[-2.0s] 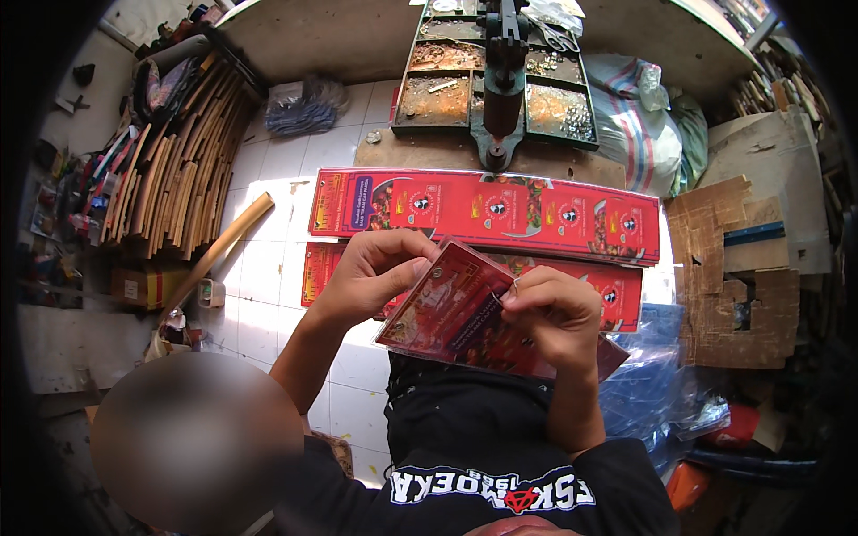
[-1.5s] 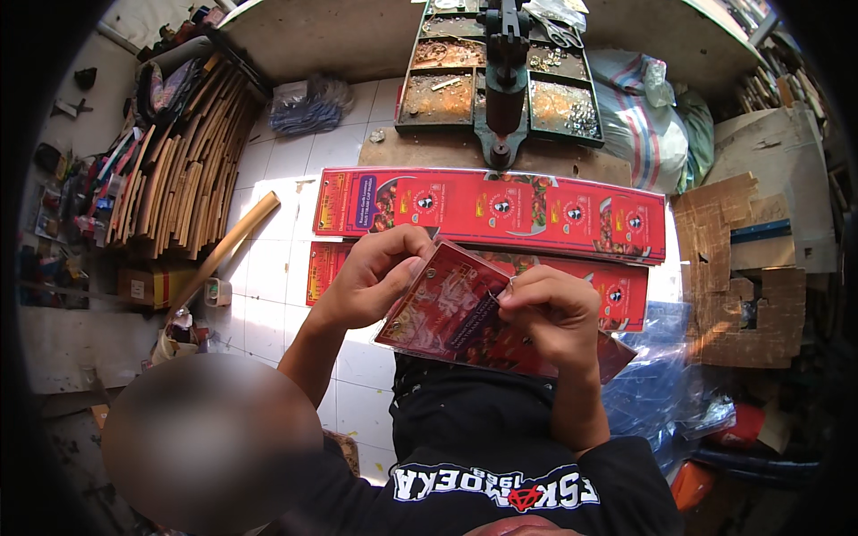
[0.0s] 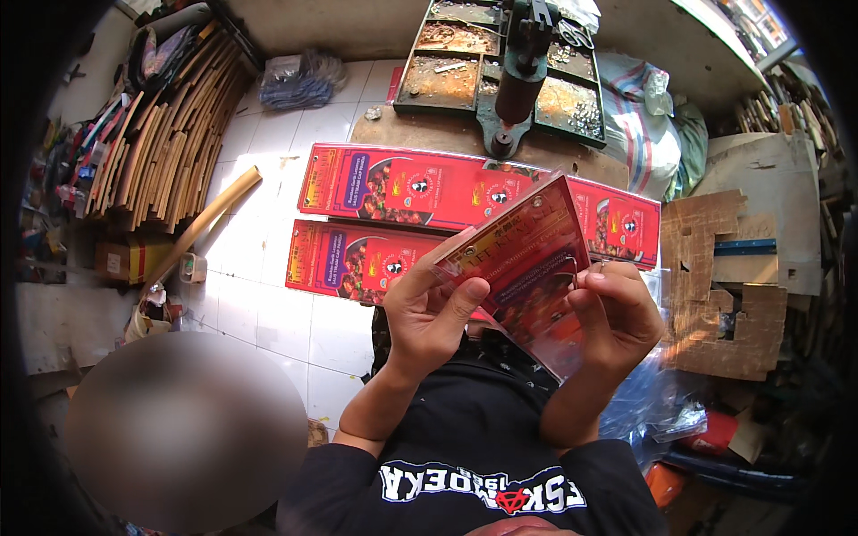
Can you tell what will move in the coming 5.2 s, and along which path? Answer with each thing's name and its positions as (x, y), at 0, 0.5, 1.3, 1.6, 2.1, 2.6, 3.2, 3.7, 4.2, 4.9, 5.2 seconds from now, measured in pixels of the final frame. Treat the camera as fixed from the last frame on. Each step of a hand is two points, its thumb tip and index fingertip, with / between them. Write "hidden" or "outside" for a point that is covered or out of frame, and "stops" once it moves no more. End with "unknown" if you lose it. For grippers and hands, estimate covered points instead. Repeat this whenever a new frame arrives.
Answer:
red printed card in clear plastic sleeve: (526, 275) (545, 252) (545, 252) (545, 254) (543, 251) (536, 251) (518, 248) (499, 272) (501, 270) (521, 249) (523, 263)
small bent metal wire hanger: (583, 268) (520, 273) (516, 277) (514, 278) (512, 278) (503, 279) (492, 275) (547, 255) (562, 257) (481, 275) (481, 295)
left hand: (479, 285)/(464, 230) (499, 298)/(484, 234) (487, 301)/(478, 237) (489, 302)/(477, 239) (480, 301)/(474, 236) (479, 299)/(468, 246) (460, 282)/(451, 226) (420, 273)/(415, 234) (429, 269)/(433, 247) (459, 294)/(440, 243) (456, 322)/(441, 266)
right hand: (570, 288)/(588, 275) (499, 297)/(519, 277) (497, 304)/(504, 281) (494, 302)/(501, 279) (492, 303)/(499, 283) (488, 303)/(485, 285) (483, 300)/(469, 283) (546, 275)/(547, 258) (544, 281)/(554, 263) (470, 304)/(468, 287) (480, 322)/(468, 306)

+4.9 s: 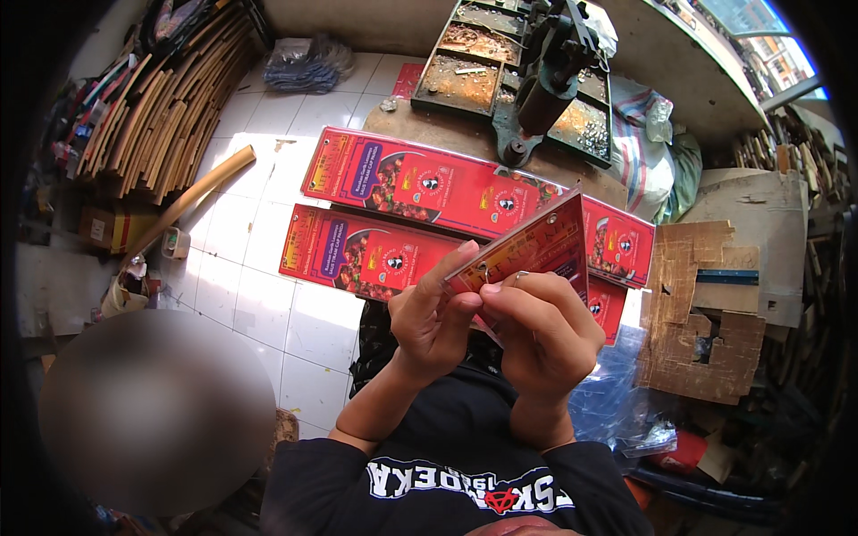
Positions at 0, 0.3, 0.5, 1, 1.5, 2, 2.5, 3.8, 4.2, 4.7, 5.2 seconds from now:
red printed card in clear plastic sleeve: (540, 255) (542, 269) (541, 261) (541, 264) (526, 294) (554, 295) (497, 294) (452, 380) (460, 384) (434, 364) (481, 274)
small bent metal wire hanger: (501, 276) (501, 295) (497, 286) (505, 291) (585, 295) (591, 283) (536, 309) (466, 309) (463, 315) (536, 316) (612, 315)
left hand: (474, 293)/(461, 241) (471, 320)/(459, 264) (464, 299)/(460, 255) (476, 282)/(480, 249) (447, 258)/(457, 253) (416, 247)/(411, 238) (437, 266)/(451, 230) (428, 281)/(460, 302) (432, 281)/(463, 303) (373, 259)/(414, 280) (379, 252)/(387, 227)
right hand: (485, 303)/(491, 286) (494, 322)/(491, 304) (487, 315)/(479, 297) (494, 318)/(485, 304) (573, 310)/(586, 303) (580, 302)/(578, 289) (526, 336)/(521, 322) (463, 322)/(457, 320) (488, 336)/(461, 322) (512, 328)/(499, 306) (563, 336)/(588, 332)

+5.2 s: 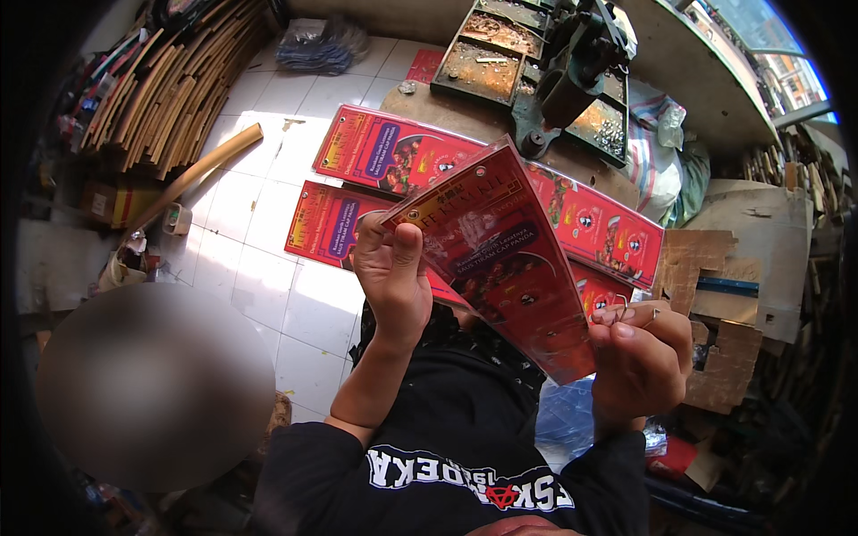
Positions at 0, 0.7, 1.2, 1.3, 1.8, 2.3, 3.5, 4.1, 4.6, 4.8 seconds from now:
red printed card in clear plastic sleeve: (499, 261) (503, 267) (525, 252) (529, 249) (540, 257) (540, 273) (545, 265) (524, 275) (526, 292) (526, 289)
small bent metal wire hanger: (630, 310) (581, 261) (498, 271) (502, 271) (515, 279) (506, 300) (508, 290) (567, 283) (571, 307) (570, 296)
left hand: (396, 233)/(405, 208) (415, 249)/(408, 210) (474, 335)/(449, 240) (485, 324)/(457, 238) (482, 308)/(474, 242) (483, 316)/(480, 264) (484, 308)/(478, 258) (473, 279)/(472, 234) (447, 272)/(449, 249) (446, 270)/(453, 238)
right hand: (579, 329)/(608, 325) (559, 283)/(577, 272) (492, 306)/(491, 283) (497, 305)/(495, 279) (513, 310)/(503, 289) (503, 333)/(494, 304) (512, 324)/(495, 296) (543, 298)/(548, 294) (561, 328)/(564, 312) (565, 317)/(565, 301)

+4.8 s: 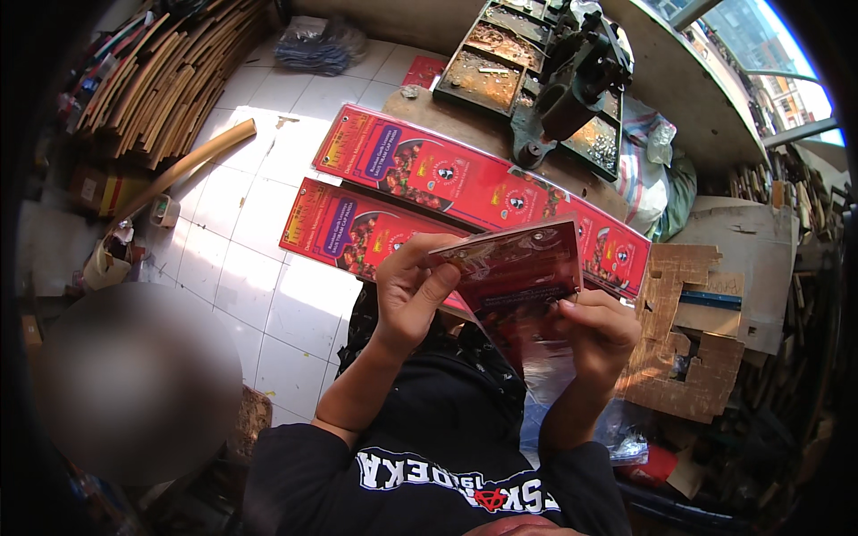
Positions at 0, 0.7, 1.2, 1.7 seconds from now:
red printed card in clear plastic sleeve: (523, 292) (494, 329) (486, 331) (477, 331)
small bent metal wire hanger: (564, 300) (546, 307) (538, 314) (531, 323)
left hand: (447, 271)/(454, 240) (430, 317)/(428, 315) (416, 320)/(416, 319) (398, 317)/(407, 319)
right hand: (558, 321)/(560, 305) (543, 332)/(546, 316) (535, 335)/(537, 321) (530, 345)/(533, 328)

